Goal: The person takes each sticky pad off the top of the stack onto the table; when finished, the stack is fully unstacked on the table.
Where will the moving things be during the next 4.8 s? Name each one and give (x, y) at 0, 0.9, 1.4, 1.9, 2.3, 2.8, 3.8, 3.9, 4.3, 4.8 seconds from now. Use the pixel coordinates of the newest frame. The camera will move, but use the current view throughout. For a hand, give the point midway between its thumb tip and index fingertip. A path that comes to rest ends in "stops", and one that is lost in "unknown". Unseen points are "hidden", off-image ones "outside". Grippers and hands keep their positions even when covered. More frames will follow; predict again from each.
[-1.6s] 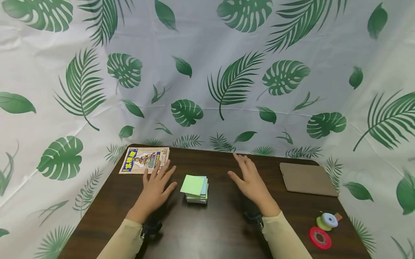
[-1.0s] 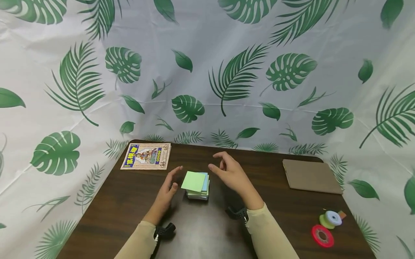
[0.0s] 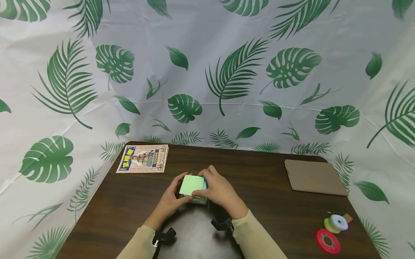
green sticky pad: (191, 185) (196, 176) (219, 160) (221, 159) (213, 158) (207, 163) stops
blue sticky pad: (204, 184) (204, 184) (204, 184) (204, 184) (204, 184) (204, 184) (204, 184) (204, 184) (204, 184) (195, 184)
right hand: (197, 185) (201, 175) (229, 158) (231, 159) (219, 162) (214, 168) (213, 171) (211, 172) (203, 181) (202, 183)

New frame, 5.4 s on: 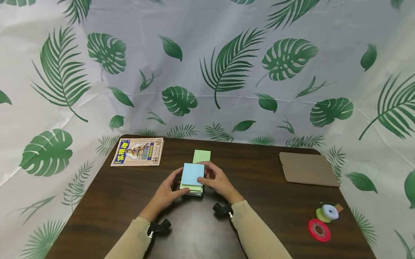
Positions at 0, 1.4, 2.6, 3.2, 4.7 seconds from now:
blue sticky pad: (193, 174) (216, 156) (222, 156) (215, 155) (215, 156)
right hand: (200, 172) (222, 158) (226, 156) (220, 158) (221, 159)

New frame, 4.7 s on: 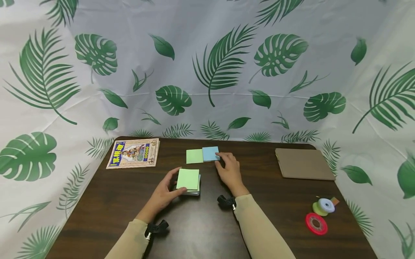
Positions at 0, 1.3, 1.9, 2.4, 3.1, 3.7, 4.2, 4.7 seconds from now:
green sticky pad: (188, 178) (188, 178) (188, 178) (189, 177) (194, 174) (203, 167) (218, 163) (234, 153)
right hand: (217, 157) (197, 174) (195, 177) (196, 175) (201, 170) (209, 162) (224, 153) (243, 149)

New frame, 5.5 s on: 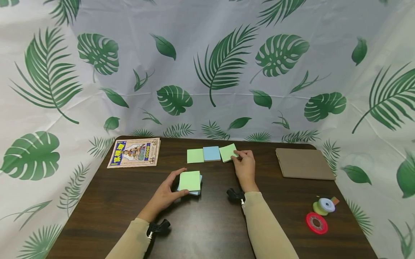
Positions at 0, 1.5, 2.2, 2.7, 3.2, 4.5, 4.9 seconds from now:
green sticky pad: (190, 181) (190, 181) (187, 181) (190, 180) (196, 175) (249, 153) (248, 155)
right hand: (234, 154) (202, 172) (199, 179) (200, 179) (207, 171) (257, 155) (254, 158)

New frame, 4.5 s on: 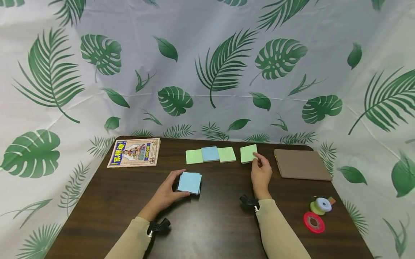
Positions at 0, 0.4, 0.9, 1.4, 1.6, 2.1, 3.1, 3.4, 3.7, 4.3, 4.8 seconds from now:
right hand: (256, 155) (253, 158) (247, 160) (247, 160) (248, 160) (241, 157) (201, 178) (199, 181) (198, 183) (199, 183) (201, 182)

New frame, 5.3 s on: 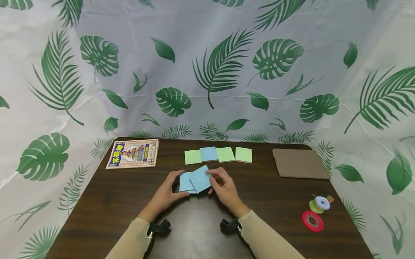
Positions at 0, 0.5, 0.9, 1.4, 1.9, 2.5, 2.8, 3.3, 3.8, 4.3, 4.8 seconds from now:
blue sticky pad: (200, 178) (214, 170) (213, 171) stops
blue sticky pad: (186, 182) (186, 182) (186, 182) (186, 182) (186, 182) (186, 182) (186, 182) (191, 183) (191, 184) (194, 182) (198, 181)
right hand: (209, 175) (221, 169) (219, 172) (217, 174) (216, 176) (213, 175) (204, 180) (202, 182) (202, 183) (205, 181) (209, 180)

